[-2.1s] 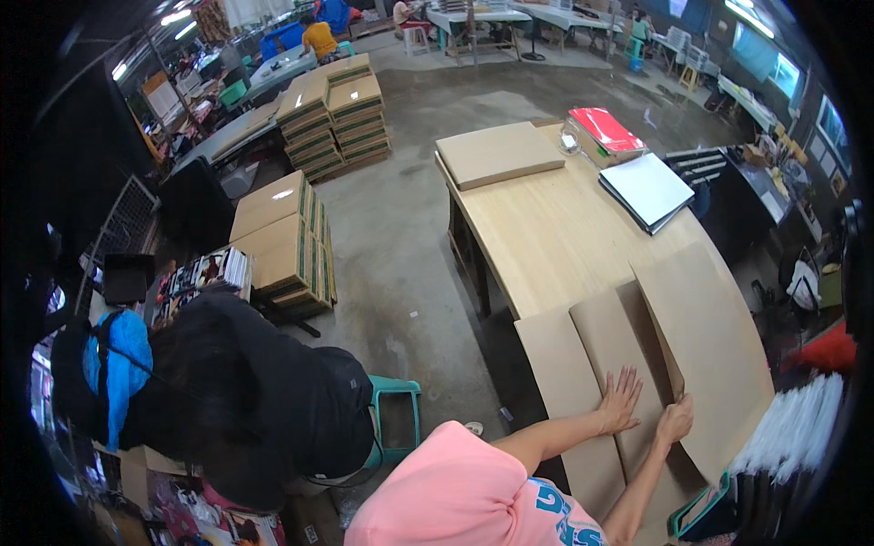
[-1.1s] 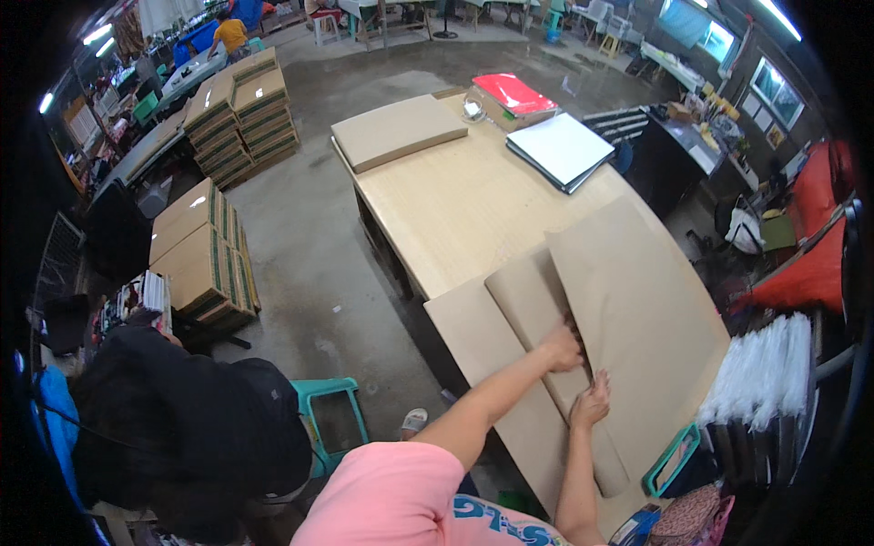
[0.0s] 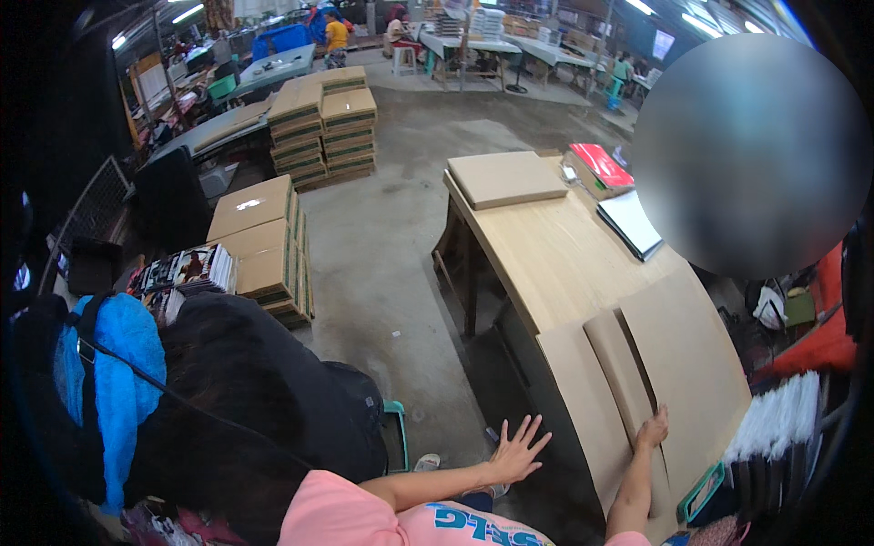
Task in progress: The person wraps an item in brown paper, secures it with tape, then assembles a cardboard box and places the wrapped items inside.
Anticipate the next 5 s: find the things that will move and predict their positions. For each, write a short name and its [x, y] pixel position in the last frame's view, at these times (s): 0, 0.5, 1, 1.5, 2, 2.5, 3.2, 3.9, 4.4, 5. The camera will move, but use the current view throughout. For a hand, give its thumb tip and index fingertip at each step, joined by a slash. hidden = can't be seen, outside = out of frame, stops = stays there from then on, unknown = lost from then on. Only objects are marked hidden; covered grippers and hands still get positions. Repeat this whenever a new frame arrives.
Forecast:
blue tape dispenser: outside outside outside outside outside outside outside outside outside [678, 403]
left hand: [538, 464]/[550, 433] [541, 481]/[554, 451] [621, 444]/[646, 411] [621, 446]/[657, 411] [613, 416]/[655, 379] [615, 439]/[639, 407] [645, 428]/[651, 403] [618, 388]/[639, 380] [608, 393]/[640, 377] [610, 394]/[642, 357]
right hand: [654, 417]/[661, 403] [656, 427]/[665, 414] [661, 416]/[665, 410] [673, 408]/[671, 410] [645, 423]/[656, 418] [653, 411]/[660, 398] [653, 413]/[657, 410] [635, 486]/[668, 476] outside [671, 417]/[687, 386]

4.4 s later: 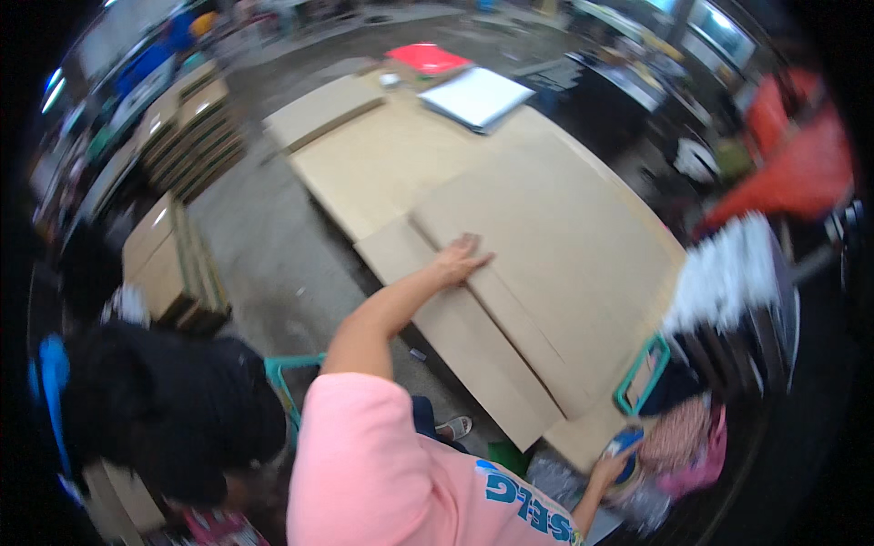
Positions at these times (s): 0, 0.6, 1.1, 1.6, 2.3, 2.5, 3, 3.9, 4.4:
brown paper-wrapped package: [526, 280] [514, 262] [504, 266] [511, 278] [513, 265] stops
blue tape dispenser: [624, 453] [520, 276] [483, 256] [544, 293] [521, 279] [519, 277] [515, 278] [529, 292] [528, 292]
left hand: [463, 283]/[495, 254] [458, 284]/[479, 233] [451, 280]/[461, 209] [462, 277]/[474, 235] [509, 261]/[509, 268] [513, 254]/[508, 266] [502, 261]/[505, 262] [503, 230]/[503, 253] [511, 249]/[516, 271]
right hand: [609, 453]/[643, 441] [524, 293]/[534, 252] [486, 255]/[483, 233] [547, 312]/[557, 269] [525, 301]/[531, 262] [524, 300]/[530, 261] [520, 299]/[524, 260] [535, 315]/[539, 277] [535, 315]/[539, 276]

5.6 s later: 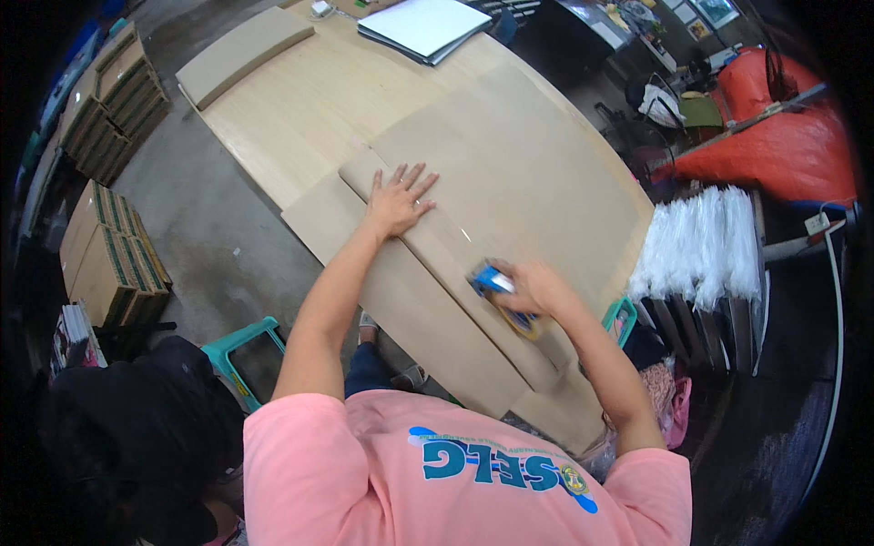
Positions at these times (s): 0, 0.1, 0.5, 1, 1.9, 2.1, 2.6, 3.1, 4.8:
brown paper-wrapped package: [475, 243] [471, 243] [481, 248] [477, 237] [480, 241] [482, 236] [448, 232] [485, 217] [479, 286]
blue tape dispenser: [503, 295] [538, 339] [557, 407] [545, 311] [559, 398] [566, 410] [569, 417] stops
left hand: [432, 203]/[436, 174] [429, 202]/[431, 171] [492, 262]/[493, 218] [475, 385]/[478, 374] [460, 295]/[462, 293] [504, 242]/[502, 202] [486, 196]/[484, 178] [430, 194]/[432, 194] [251, 332]/[345, 332]
right hand: [502, 296]/[494, 260] [535, 344]/[527, 310] [551, 411]/[551, 398] [545, 326]/[568, 290] [553, 413]/[576, 383] [547, 424]/[577, 405] [471, 301]/[457, 302] [533, 240]/[551, 226] [417, 394]/[428, 391]

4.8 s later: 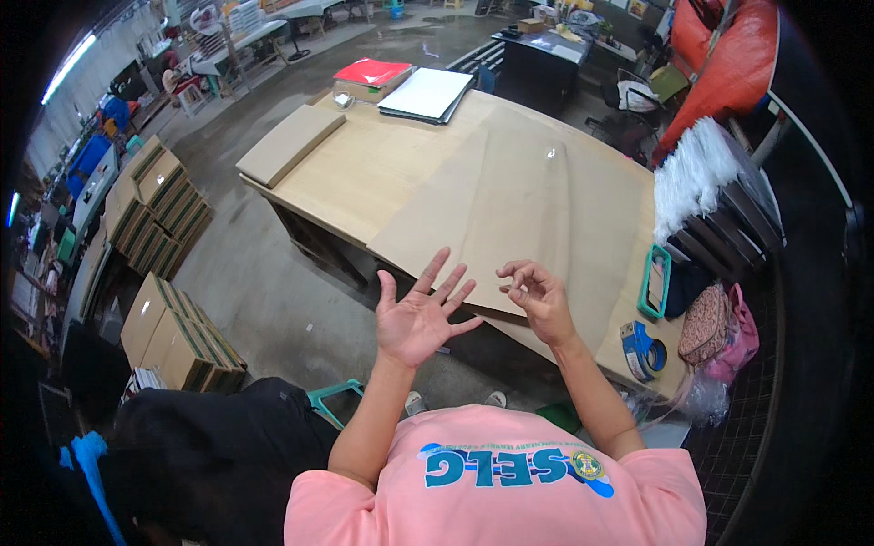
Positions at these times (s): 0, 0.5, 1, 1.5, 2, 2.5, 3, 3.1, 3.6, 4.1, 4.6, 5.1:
brown paper-wrapped package: [519, 212] [519, 212] [519, 212] [521, 217] [516, 215] [528, 218] [532, 227] [516, 223] [504, 212] [491, 181] [493, 163] [512, 172]
left hand: [381, 269]/[449, 253] [376, 305]/[394, 294] [468, 338]/[475, 325] [481, 369]/[482, 357] [512, 380]/[510, 365] [534, 365]/[528, 347] [572, 316]/[541, 302] [566, 315]/[541, 305] [530, 315]/[523, 300] [455, 269]/[504, 240] [463, 270]/[502, 250] [467, 264]/[495, 235]
right hand: [508, 293]/[515, 287] [615, 330]/[618, 326] [573, 303]/[574, 302] [548, 282]/[556, 272] [552, 264]/[561, 257] [563, 278]/[576, 267] [565, 271]/[567, 256] [565, 279]/[561, 243] [544, 283]/[541, 247] [507, 317]/[525, 295] [564, 301]/[579, 269] [555, 291]/[540, 256]

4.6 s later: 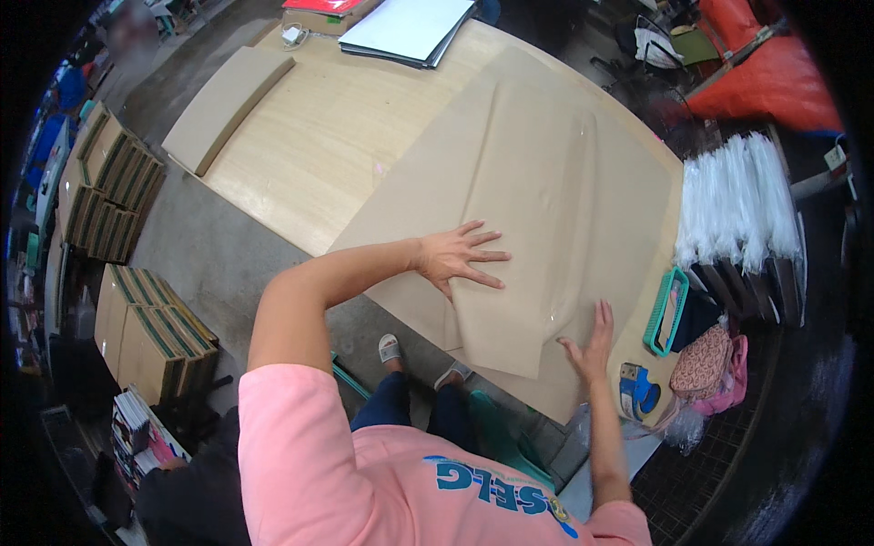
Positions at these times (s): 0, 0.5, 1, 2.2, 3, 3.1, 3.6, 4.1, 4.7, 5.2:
brown paper-wrapped package: [526, 225] [536, 223] [535, 230] [548, 209] [539, 208] [541, 207] [543, 209] [539, 222] [514, 252] [523, 252]
left hand: [451, 301]/[504, 284] [456, 291]/[495, 258] [493, 385]/[493, 366] [501, 315]/[516, 253] [457, 292]/[491, 253] [458, 314]/[489, 280] [474, 320]/[483, 294] [438, 280]/[459, 259] [455, 323]/[440, 294] [450, 303]/[419, 281]
right hand: [568, 337]/[593, 306] [558, 317]/[549, 281] [560, 310]/[536, 299] [545, 321]/[547, 271] [504, 311]/[510, 253] [505, 309]/[511, 251] [520, 354]/[543, 313] [527, 311]/[524, 302] [506, 340]/[534, 325] [557, 364]/[592, 335]

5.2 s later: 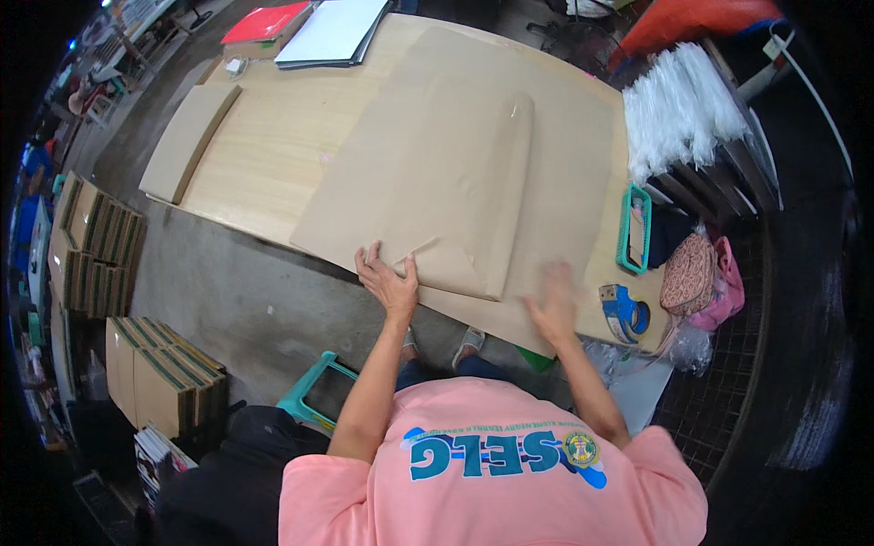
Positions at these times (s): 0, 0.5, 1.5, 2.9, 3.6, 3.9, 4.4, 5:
brown paper-wrapped package: [462, 194] [466, 197] [459, 205] [448, 222] [468, 194] [466, 195] [456, 190] [466, 181]
blue tape dispenser: [624, 313] [593, 268] [535, 263] [608, 289] stops
left hand: [408, 258]/[376, 244] [400, 250]/[360, 243] [412, 232]/[380, 211] [412, 190]/[386, 157] [506, 358]/[504, 321] [522, 334]/[498, 295] [469, 268]/[453, 249] [374, 238]/[419, 194]
right hand: [528, 300]/[556, 263] [588, 297]/[595, 249] [530, 270]/[513, 254] [512, 200]/[540, 182] [560, 249]/[579, 216] [540, 248]/[506, 205] [509, 258]/[486, 203] [448, 282]/[487, 250]

